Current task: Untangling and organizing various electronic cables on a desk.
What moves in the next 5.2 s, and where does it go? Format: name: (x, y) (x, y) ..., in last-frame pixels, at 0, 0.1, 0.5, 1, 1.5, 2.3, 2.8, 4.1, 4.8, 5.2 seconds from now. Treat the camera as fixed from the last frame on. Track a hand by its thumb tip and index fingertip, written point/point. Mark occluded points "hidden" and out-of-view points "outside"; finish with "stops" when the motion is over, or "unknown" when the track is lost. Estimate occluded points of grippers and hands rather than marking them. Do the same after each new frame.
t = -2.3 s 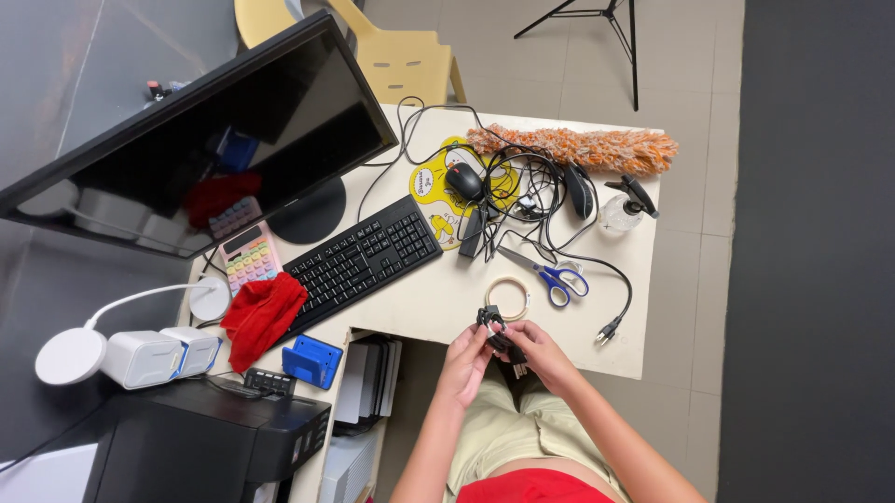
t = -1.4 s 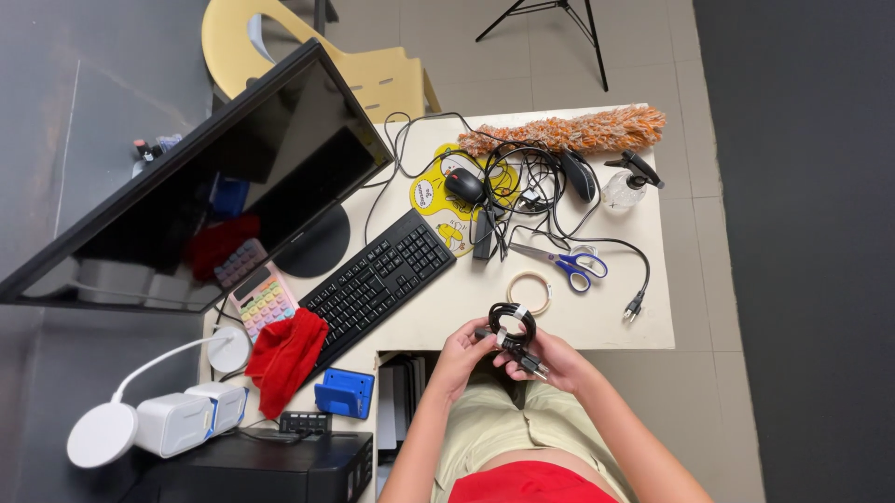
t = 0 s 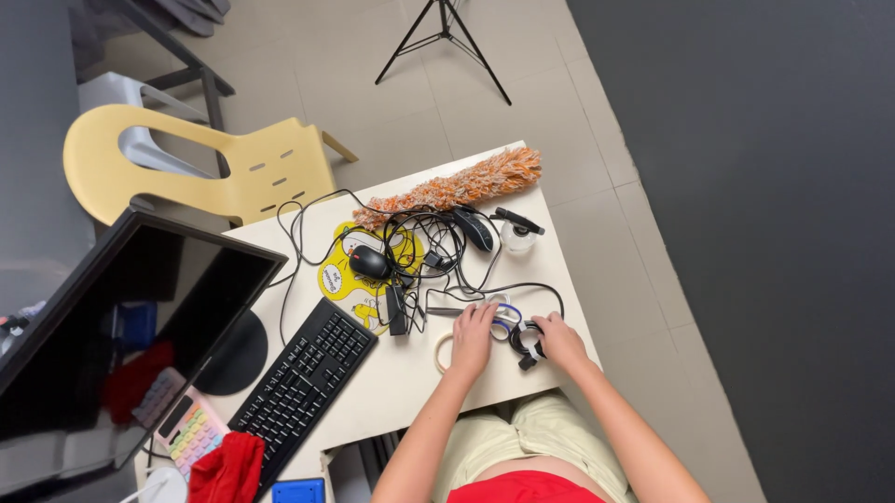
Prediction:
blue-handled scissors: (482, 319) (480, 316) (481, 334) (491, 352) stops
black power adapter with thin cable: (397, 310) (397, 310) (397, 310) (418, 315) (422, 311) (403, 315) (407, 336) (407, 313) (397, 320) (396, 320)
left hand: (484, 331)/(495, 303) (481, 323)/(493, 305) (490, 335)/(495, 329) (474, 303)/(483, 304) (382, 312)/(389, 304) (445, 319)/(443, 310) (357, 316)/(385, 317) (375, 332)/(359, 314) (383, 329)/(407, 332) (397, 341)/(419, 342)
right hand: (540, 335)/(533, 318) (542, 325)/(534, 308) (543, 311)/(538, 306) (508, 314)/(496, 304) (487, 274)/(493, 287) (410, 235)/(400, 239) (391, 359)/(398, 337) (426, 330)/(430, 323) (399, 365)/(407, 364) (401, 377)/(396, 377)

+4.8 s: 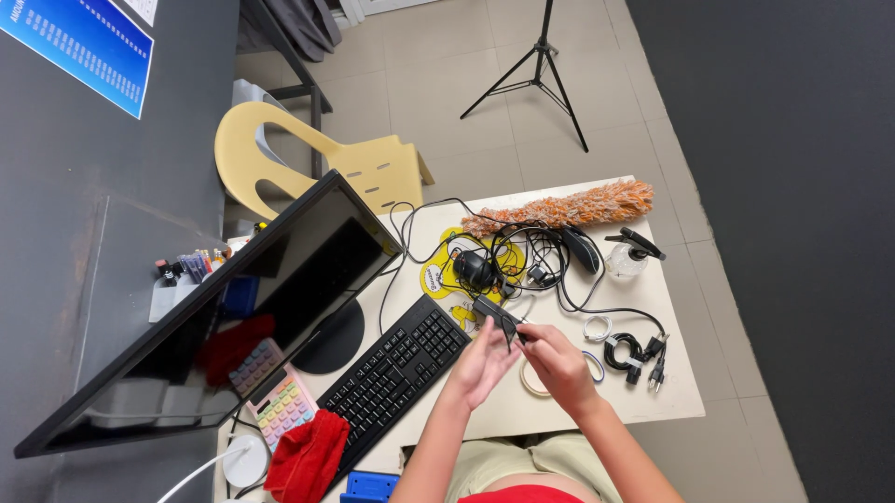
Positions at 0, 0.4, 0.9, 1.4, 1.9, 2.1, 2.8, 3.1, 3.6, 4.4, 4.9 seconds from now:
black power adapter with thin cable: (495, 316) (499, 314) (497, 319) (500, 318) (490, 316) (486, 318) (492, 327) (453, 315) (488, 319) (446, 301) (466, 312)
left hand: (485, 320)/(503, 328) (508, 330)/(526, 335) (451, 312)/(469, 316) (442, 318)/(449, 329) (480, 341)/(491, 350) (469, 324)/(469, 348) (459, 315)/(475, 338) (385, 293)/(389, 308) (450, 292)/(460, 313) (369, 272)/(384, 289) (448, 294)/(456, 309)
right hand: (521, 348)/(532, 347) (521, 360)/(519, 359) (486, 366)/(487, 360) (470, 355)/(457, 330) (494, 335)/(516, 328) (474, 302)/(486, 303) (457, 304)/(470, 297) (449, 302)/(456, 314) (456, 298)/(462, 287) (454, 310)/(458, 320) (468, 316)/(471, 305)

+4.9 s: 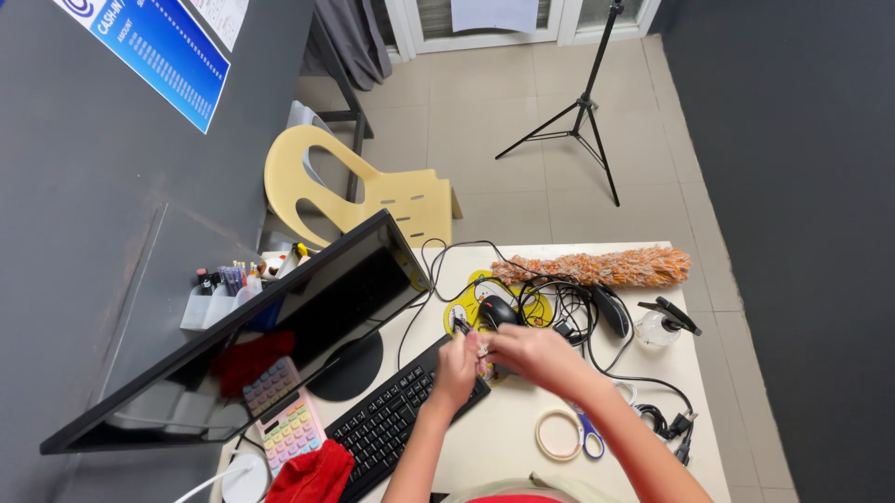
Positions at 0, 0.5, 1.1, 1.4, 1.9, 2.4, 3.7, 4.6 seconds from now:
black power adapter with thin cable: (489, 356) (501, 363) (506, 364) (517, 368) (519, 365) (520, 363) (481, 345) (532, 361)
left hand: (473, 335)/(478, 350) (476, 337)/(485, 360) (471, 320)/(480, 342) (410, 301)/(422, 312) (504, 341)/(508, 367) (482, 328)/(484, 354) (475, 330)/(485, 352) (414, 305)/(439, 310)
right hand: (493, 363)/(497, 351) (492, 353)/(474, 326) (496, 332)/(483, 322) (473, 376)/(483, 380) (514, 362)/(525, 353) (509, 330)/(507, 320) (493, 383)/(502, 378) (489, 367)/(489, 368)

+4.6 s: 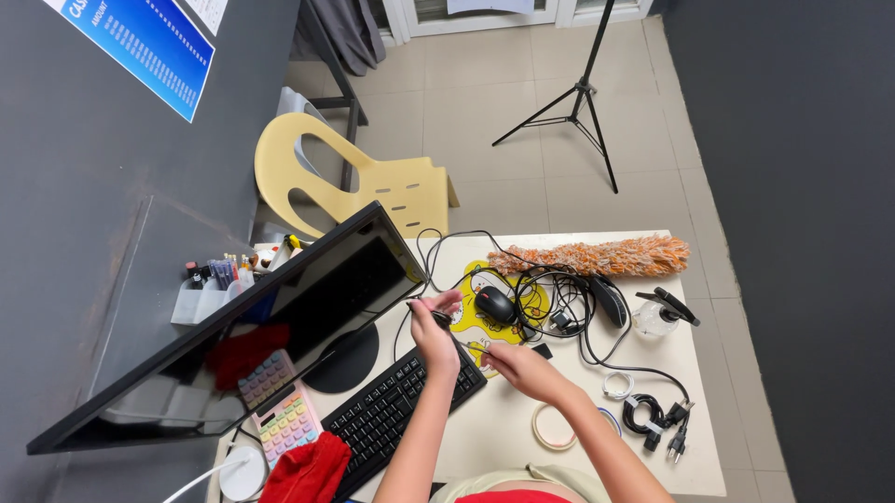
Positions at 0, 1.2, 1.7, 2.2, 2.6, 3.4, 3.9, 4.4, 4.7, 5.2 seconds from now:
roll of masking tape: (555, 426) (555, 426) (555, 426) (555, 426) (555, 426) (558, 416) (588, 403) (590, 406) (585, 408) (584, 400)
black power adapter with thin cable: (531, 355) (496, 346) (499, 346) (509, 357) (508, 357) (521, 359) (535, 363) (553, 361) (548, 362) (546, 360)
left hand: (412, 300)/(437, 305) (466, 320)/(474, 350) (487, 328)/(490, 356) (493, 337)/(504, 356) (497, 342)/(506, 355) (504, 341)/(510, 359) (529, 355)/(528, 368) (551, 367)/(550, 378) (546, 371)/(546, 379) (542, 361)/(542, 374)
right hand: (488, 362)/(488, 363) (499, 364)/(488, 345) (505, 339)/(496, 341) (518, 346)/(520, 349) (516, 346)/(519, 351) (564, 410)/(577, 404) (563, 402)/(576, 382) (572, 389)/(573, 382) (572, 382)/(571, 376) (574, 382)/(577, 375)

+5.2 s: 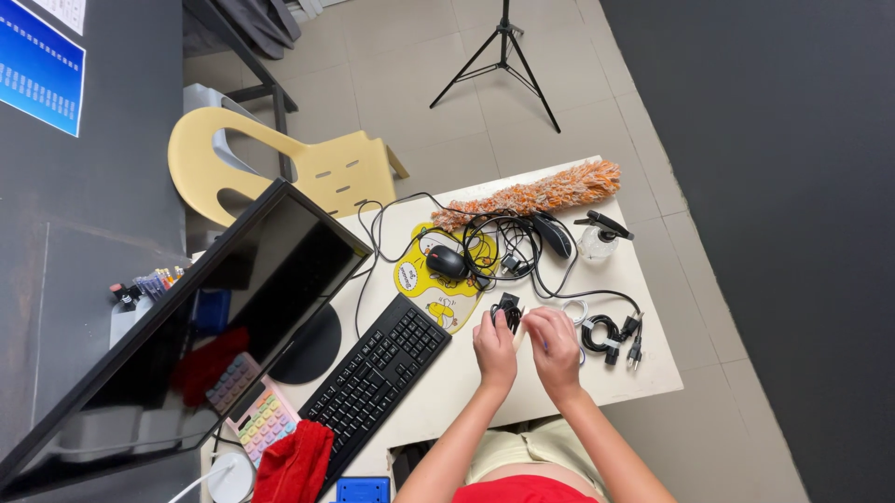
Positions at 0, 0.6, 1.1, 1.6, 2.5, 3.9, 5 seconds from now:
roll of masking tape: (522, 334) (528, 323) (532, 345) (535, 358) (519, 378) (514, 339) (499, 325)
left hand: (502, 313)/(506, 326) (508, 301)/(514, 315) (507, 307)/(516, 320) (515, 307)/(516, 320) (518, 303)/(506, 318) (516, 296)/(500, 302) (503, 272)/(486, 283)
right hand: (529, 325)/(530, 317) (544, 307)/(545, 303) (535, 302)/(536, 295) (533, 321)/(527, 309) (516, 358)/(504, 333) (562, 362)/(573, 351) (555, 396)/(570, 376)

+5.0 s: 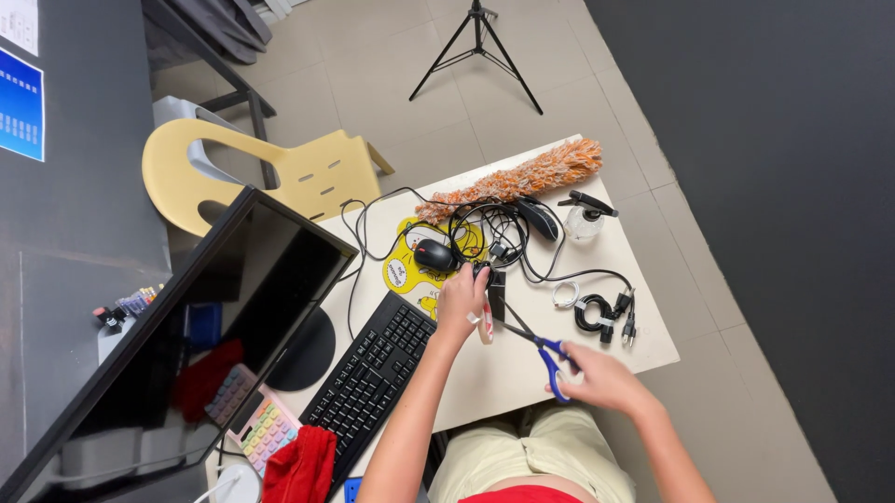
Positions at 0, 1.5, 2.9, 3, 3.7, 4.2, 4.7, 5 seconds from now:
blue-handled scissors: (543, 345) (524, 320) (531, 328) (526, 325) (519, 332) (522, 326) (525, 329) hidden
roll of masking tape: (485, 324) (479, 319) (485, 341) (477, 341) (481, 352) (482, 352) (464, 354) (464, 354)
left hand: (487, 269)/(472, 281) (500, 274)/(484, 287) (510, 285)/(491, 295) (512, 287)/(492, 295) (510, 286)/(493, 296) (503, 277)/(490, 287) (495, 277)/(490, 290) (494, 279)/(487, 291)
right hand: (549, 389)/(564, 366) (558, 345)/(560, 307) (570, 347)/(565, 311) (565, 343)/(556, 306) (549, 344)/(553, 324) (544, 335)/(550, 322) (539, 339)/(542, 334) (499, 320)/(491, 320)

